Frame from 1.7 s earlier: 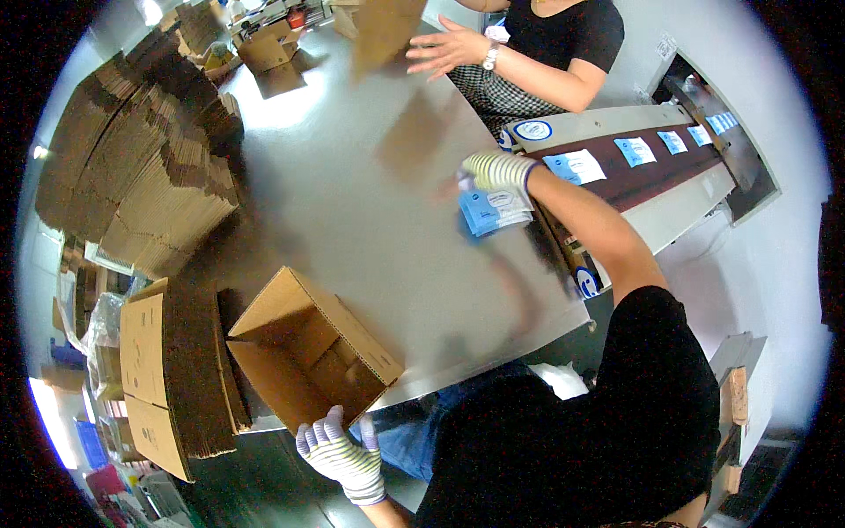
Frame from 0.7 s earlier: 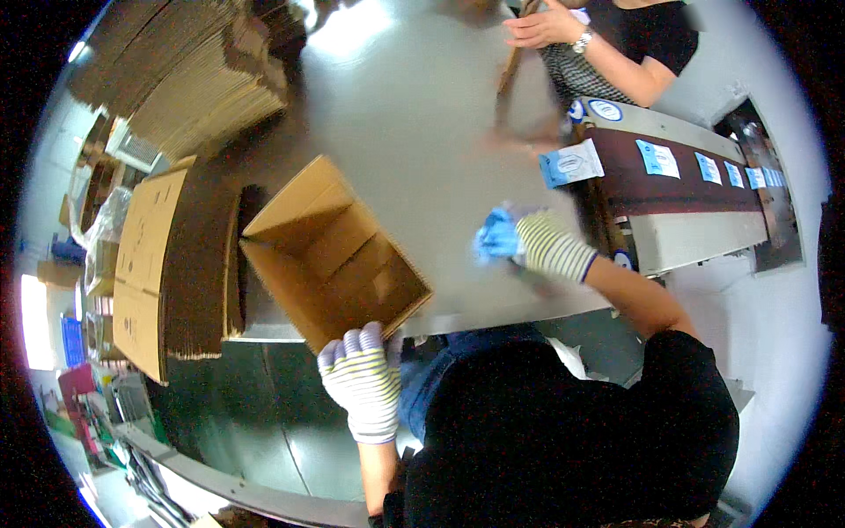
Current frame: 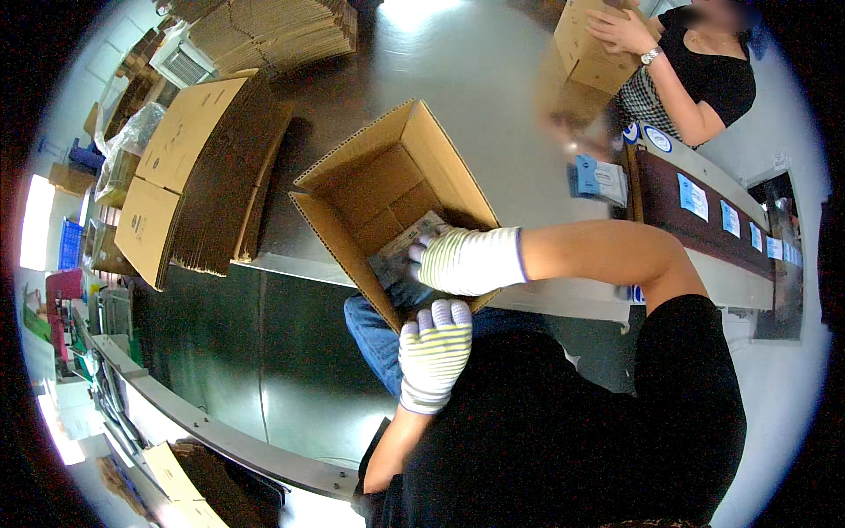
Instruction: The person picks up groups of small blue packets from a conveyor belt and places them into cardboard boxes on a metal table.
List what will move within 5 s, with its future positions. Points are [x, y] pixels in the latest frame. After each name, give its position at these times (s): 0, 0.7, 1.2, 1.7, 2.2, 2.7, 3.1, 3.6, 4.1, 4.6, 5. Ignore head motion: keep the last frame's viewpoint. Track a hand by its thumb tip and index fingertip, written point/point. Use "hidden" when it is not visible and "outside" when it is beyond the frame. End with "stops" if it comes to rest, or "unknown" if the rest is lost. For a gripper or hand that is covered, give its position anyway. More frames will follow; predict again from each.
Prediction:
brown cardboard box: [393, 211] [373, 219] [367, 221] [370, 222] [371, 223] [388, 214] [403, 211] [384, 220] [375, 222] stops
bunch of blue and white packets: [599, 180] [599, 180] [599, 180] [599, 180] [578, 207] [563, 153] [398, 219] [416, 223] stops
left hand: [453, 315]/[449, 312] [440, 299]/[424, 306] [438, 296]/[420, 299] [440, 300]/[422, 294] [439, 300]/[425, 303] [445, 310]/[433, 301] [454, 307]/[445, 305] [446, 304]/[434, 297] [440, 303]/[426, 292] stops
right hand: [432, 276]/[411, 260] [485, 259]/[488, 241] [526, 205]/[527, 191] [608, 148]/[611, 139] [573, 226]/[584, 206] [550, 218]/[518, 162] [421, 266]/[379, 217] [551, 186]/[550, 152] [628, 165]/[628, 152] [620, 156]/[624, 150] [608, 172]/[599, 158]

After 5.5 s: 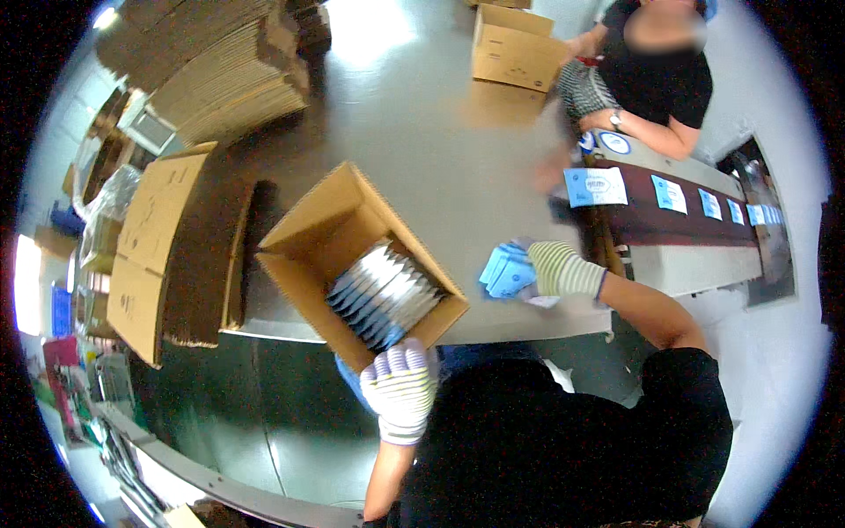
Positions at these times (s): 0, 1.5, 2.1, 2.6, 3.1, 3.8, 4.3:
brown cardboard box: [359, 268] outside stops
brown cardboard box: [149, 251] [149, 251] [149, 251] [152, 246] [232, 247] [404, 336] [388, 312]
left hand: [425, 350]/[413, 345] [293, 342]/[268, 323] [175, 345]/[160, 329] [176, 342]/[165, 329] [268, 424]/[233, 394] [290, 435]/[273, 376] [303, 427]/[259, 373]
right hand: [525, 298]/[525, 250] [375, 232]/[375, 198] [405, 256]/[403, 226] unknown

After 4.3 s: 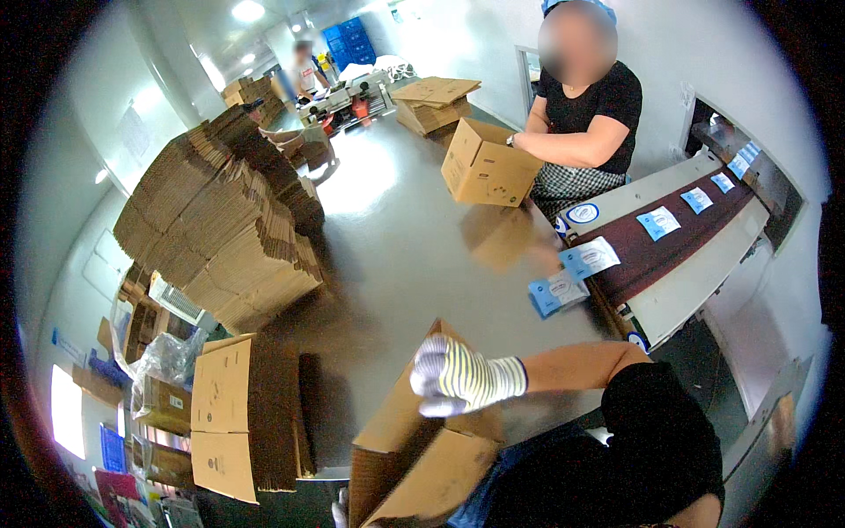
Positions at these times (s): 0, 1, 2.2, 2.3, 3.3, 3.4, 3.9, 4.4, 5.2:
brown cardboard box: [422, 442] [436, 423] [399, 435] [396, 434] [380, 420] [375, 422] [386, 423] stops
left hand: outside/[338, 501] [455, 453]/[438, 428] [381, 492]/[363, 472] [385, 496]/[373, 471] [399, 483]/[393, 475] [405, 483]/[397, 478] [426, 471]/[405, 477] [410, 472]/[401, 469] [411, 473]/[403, 475]
right hand: [425, 410]/[427, 395] [505, 457]/[448, 432] [444, 466]/[430, 443] [445, 464]/[431, 440] [392, 407]/[397, 403] [388, 409]/[390, 401] [400, 404]/[404, 407] [401, 398]/[398, 401] [400, 399]/[389, 391]

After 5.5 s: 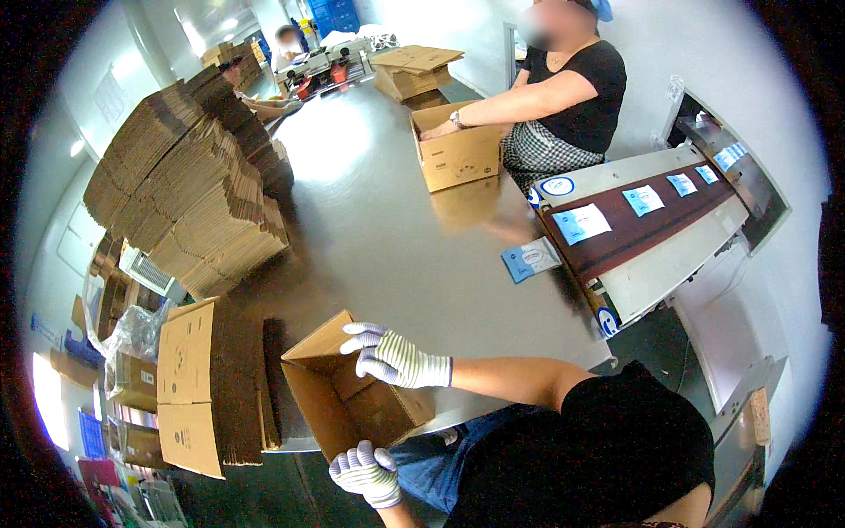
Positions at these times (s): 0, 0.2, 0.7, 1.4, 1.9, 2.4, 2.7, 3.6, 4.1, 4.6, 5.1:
bunch of blue and white packets: [531, 259] [531, 259] [531, 259] [531, 259] [531, 259] [520, 264] [491, 345] [372, 426] [391, 409] stops
left hand: [375, 446]/[369, 448] [374, 446]/[369, 448] [374, 447]/[369, 448] [401, 430]/[376, 443] [403, 420]/[381, 438] [398, 422]/[377, 440] [402, 422]/[382, 440] [444, 443]/[437, 449] [418, 436]/[405, 443] stops
right hand: [362, 366]/[351, 356] [362, 370]/[369, 374] [363, 372]/[368, 373] [396, 370]/[391, 349] [488, 265]/[493, 259] [525, 274]/[524, 254] [516, 366]/[499, 332] [419, 447]/[389, 439] [464, 349]/[458, 329] [525, 237]/[523, 224] [531, 230]/[519, 217]

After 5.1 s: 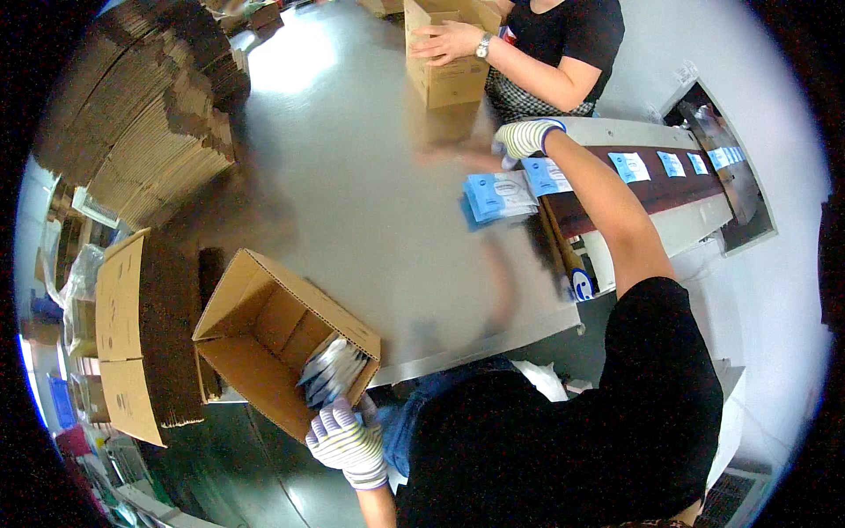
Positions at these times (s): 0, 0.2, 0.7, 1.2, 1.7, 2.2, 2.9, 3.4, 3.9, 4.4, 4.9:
brown cardboard box: [285, 346] [274, 352] [237, 414] [142, 442] [135, 436] [241, 415] [287, 386] [274, 363] [187, 433] [176, 514] [138, 442]
bunch of blue and white packets: [499, 197] [502, 194] [473, 292] [389, 248] [298, 344] [307, 343] [308, 345] [307, 347] [305, 346] hidden hidden
bunch of blue and white packets: hidden hidden hidden hidden [498, 199] [498, 199] [498, 199] [501, 198] [460, 291] [247, 331] [304, 289]
left hand: [358, 394]/[341, 401] [358, 395]/[340, 401] [360, 392]/[344, 400] [377, 397]/[367, 404] [383, 403]/[372, 405] [364, 397]/[348, 396] [362, 396]/[345, 398] [363, 396]/[345, 397] [369, 399]/[355, 395] [380, 401]/[370, 401] [359, 386]/[340, 373]
right hand: [510, 170]/[499, 153] [506, 197]/[497, 178] [477, 314]/[472, 273] [384, 307]/[360, 287] [346, 394]/[335, 379] [504, 193]/[506, 180] [521, 166]/[521, 158] [506, 186]/[498, 171] [466, 310]/[462, 269] [281, 345]/[236, 305] [370, 377]/[358, 361]

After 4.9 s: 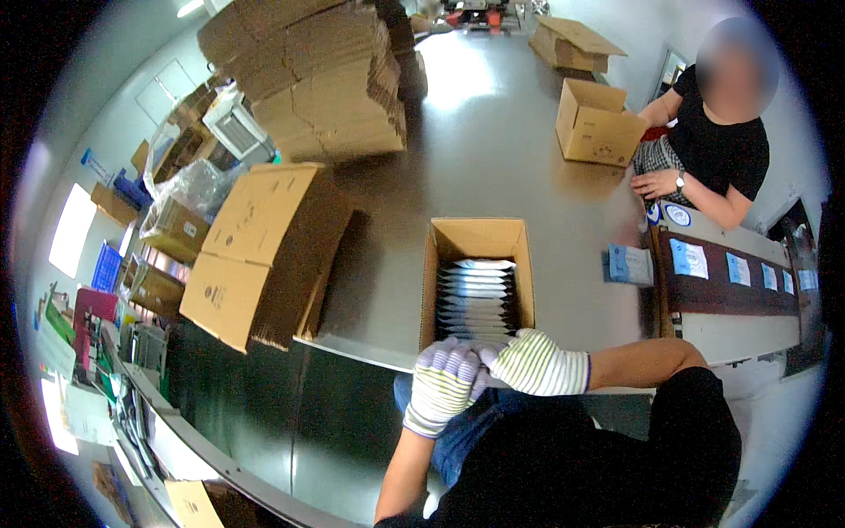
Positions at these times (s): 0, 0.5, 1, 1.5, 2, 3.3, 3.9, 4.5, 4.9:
brown cardboard box: [478, 290] outside outside outside outside hidden hidden hidden hidden
brown cardboard box: [247, 251] [247, 251] [253, 242] [412, 284] [460, 343] [469, 283] [457, 286] [486, 293] [454, 305]
left hand: [484, 374]/[480, 355] [368, 357]/[354, 337] [272, 325]/[255, 301] [414, 420]/[404, 399] [393, 413]/[366, 379] [418, 329]/[410, 303] [388, 375]/[362, 336] [475, 375]/[455, 356] [484, 378]/[463, 376]
right hand: [496, 369]/[488, 353] [446, 242]/[451, 204] [480, 297]/[482, 271] [516, 230]/[559, 153] [549, 319]/[524, 308] [555, 274]/[553, 236] [476, 348]/[484, 319] [510, 305]/[524, 298] [487, 283]/[479, 244]

